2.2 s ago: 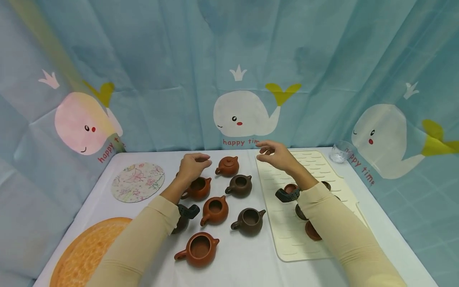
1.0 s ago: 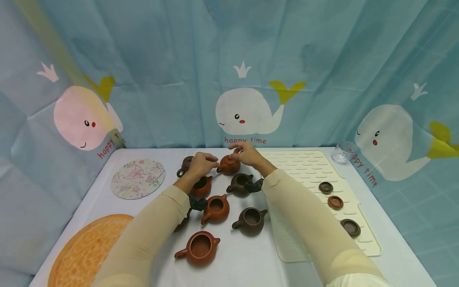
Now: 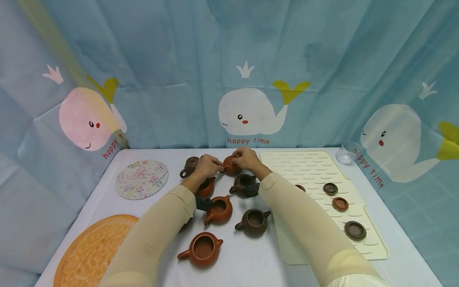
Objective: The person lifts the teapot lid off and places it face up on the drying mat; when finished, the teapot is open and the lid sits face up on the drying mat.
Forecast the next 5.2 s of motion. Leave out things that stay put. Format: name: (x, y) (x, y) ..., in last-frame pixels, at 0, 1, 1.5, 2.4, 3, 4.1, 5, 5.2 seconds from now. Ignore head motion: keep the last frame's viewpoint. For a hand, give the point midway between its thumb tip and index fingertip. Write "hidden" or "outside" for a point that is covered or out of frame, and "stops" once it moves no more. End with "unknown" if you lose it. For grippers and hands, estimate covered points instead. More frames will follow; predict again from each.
red clay teapot lid: (232, 160) (233, 151) (236, 146) (243, 138) (266, 134) (306, 144) (323, 156) (325, 159)
right hand: (227, 158) (231, 151) (235, 147) (242, 133) (264, 130) (302, 143) (320, 154) (320, 158)

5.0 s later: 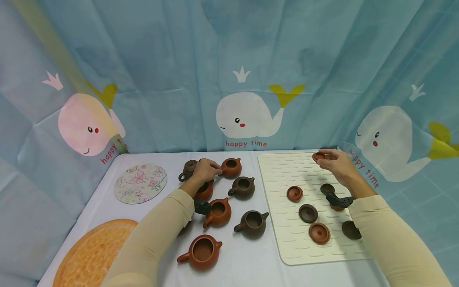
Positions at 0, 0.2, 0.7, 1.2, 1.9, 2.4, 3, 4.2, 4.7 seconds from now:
red clay teapot lid: (318, 157) (321, 160) (322, 167) (322, 172) stops
left hand: (216, 171) (216, 171) (216, 172) (216, 171) (217, 172) (215, 166) (202, 157) (178, 165) (176, 174)
right hand: (316, 155) (316, 159) (319, 165) (319, 172) (318, 173) (324, 163) (319, 150) (269, 139) (237, 139)

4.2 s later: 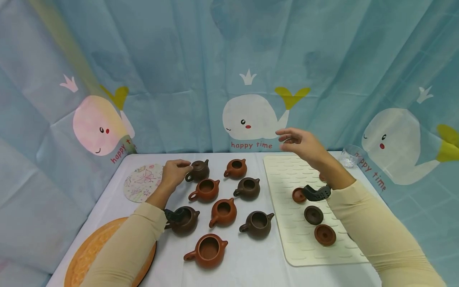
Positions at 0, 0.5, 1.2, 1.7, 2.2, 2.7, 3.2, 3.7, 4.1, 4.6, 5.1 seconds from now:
dark brown teapot lid: (199, 166) (199, 166) (199, 166) (199, 166) (199, 166) (196, 166) (196, 165) (195, 158) (206, 148) (238, 138) (280, 139)
left hand: (185, 165) (183, 174) stops
right hand: (275, 140) (243, 140) (214, 150) (203, 155) (196, 159) (190, 164) (190, 163) (193, 157) (204, 148) (238, 130) (282, 133)

